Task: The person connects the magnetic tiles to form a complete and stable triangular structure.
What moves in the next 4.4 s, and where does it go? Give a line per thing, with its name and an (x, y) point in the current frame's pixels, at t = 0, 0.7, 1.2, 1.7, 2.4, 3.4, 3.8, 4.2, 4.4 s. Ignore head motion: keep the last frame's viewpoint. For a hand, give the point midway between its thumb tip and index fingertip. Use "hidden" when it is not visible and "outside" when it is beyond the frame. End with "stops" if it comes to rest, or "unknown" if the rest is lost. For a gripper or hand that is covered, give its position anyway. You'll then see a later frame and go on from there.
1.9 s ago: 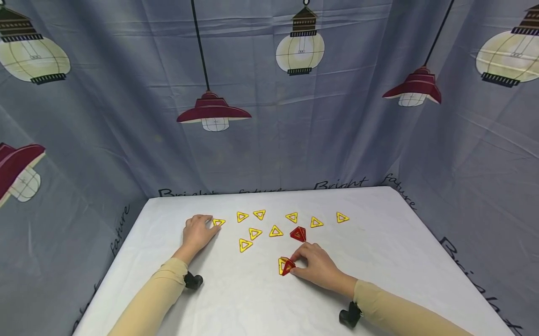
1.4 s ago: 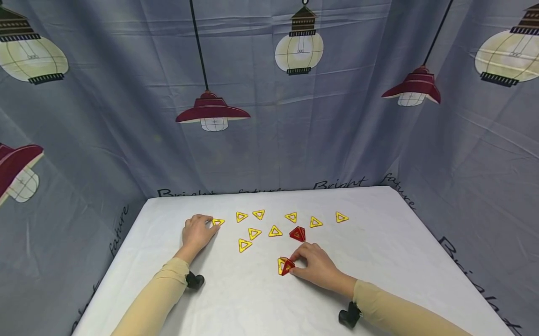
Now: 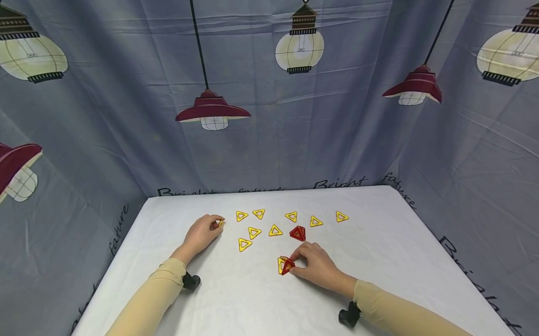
yellow and red triangular tile: (221, 223) (221, 228) (223, 236) (239, 245) (270, 258) (281, 264) stops
left hand: (227, 225) (225, 228) (230, 237) (245, 247) (275, 261) (287, 264) stops

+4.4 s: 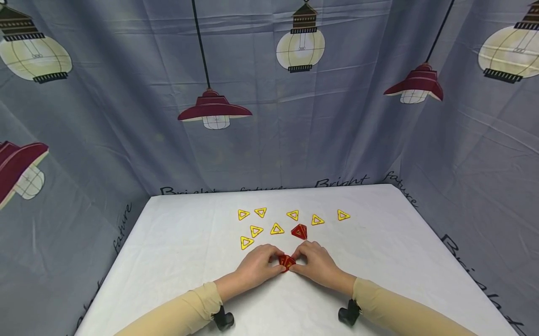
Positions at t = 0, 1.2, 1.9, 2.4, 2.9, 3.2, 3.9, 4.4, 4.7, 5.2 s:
red and yellow magnetic tile pyramid: (287, 262) (302, 254) (317, 243) (323, 236) stops
left hand: (289, 263) (301, 258) (317, 246) (323, 241) (323, 241) (325, 248) (302, 265) (275, 265) (256, 255) (254, 263)
right hand: (297, 267) (314, 260) (330, 248) (336, 241) (337, 238) (338, 237) (345, 236) stops

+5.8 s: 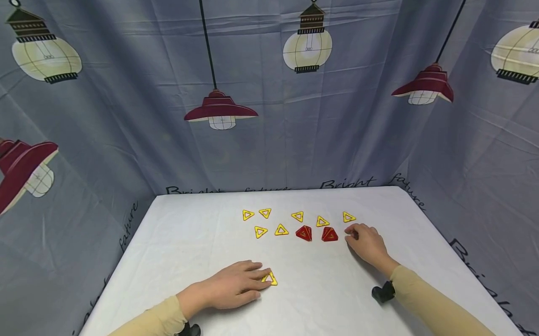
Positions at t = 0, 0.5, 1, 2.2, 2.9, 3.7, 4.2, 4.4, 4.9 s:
yellow and red triangular tile: (270, 279) (283, 285) (283, 286) (283, 287) (283, 284) (283, 284) (283, 284) hidden hidden
yellow and red triangular tile: (348, 217) (348, 217) (347, 217) (349, 219) (360, 240) (316, 271) (303, 275) stops
left hand: (271, 290) (282, 296) (279, 295) (280, 301) (280, 298) stops
right hand: (353, 237) (354, 233) (359, 216) (355, 221) (365, 244) (319, 276) (305, 279) stops

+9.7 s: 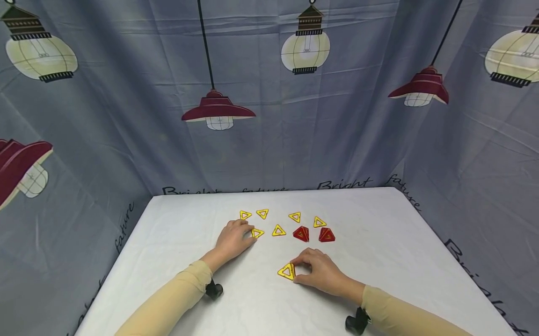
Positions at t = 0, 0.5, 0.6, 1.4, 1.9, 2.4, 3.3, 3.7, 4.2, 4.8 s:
yellow and red triangular tile: (257, 233) (252, 246) (252, 249) (253, 255) (254, 255) (255, 253) (255, 251) (254, 252) (254, 256) (260, 257)
left hand: (260, 234) (254, 246) (254, 249) (254, 253) (255, 253) (260, 252) (259, 252) (260, 254) (262, 262) (266, 261)

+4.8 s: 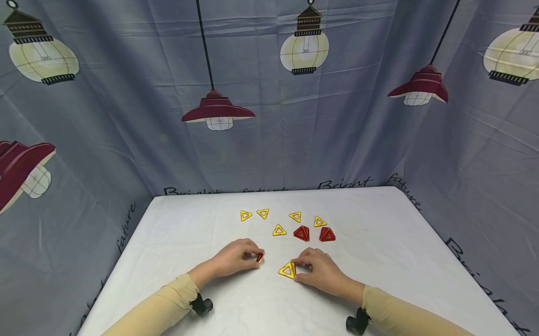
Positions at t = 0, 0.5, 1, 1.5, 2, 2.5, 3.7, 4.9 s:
yellow and red triangular tile: (260, 257) (273, 258) (280, 258) stops
left hand: (267, 260) (280, 261) (286, 261) stops

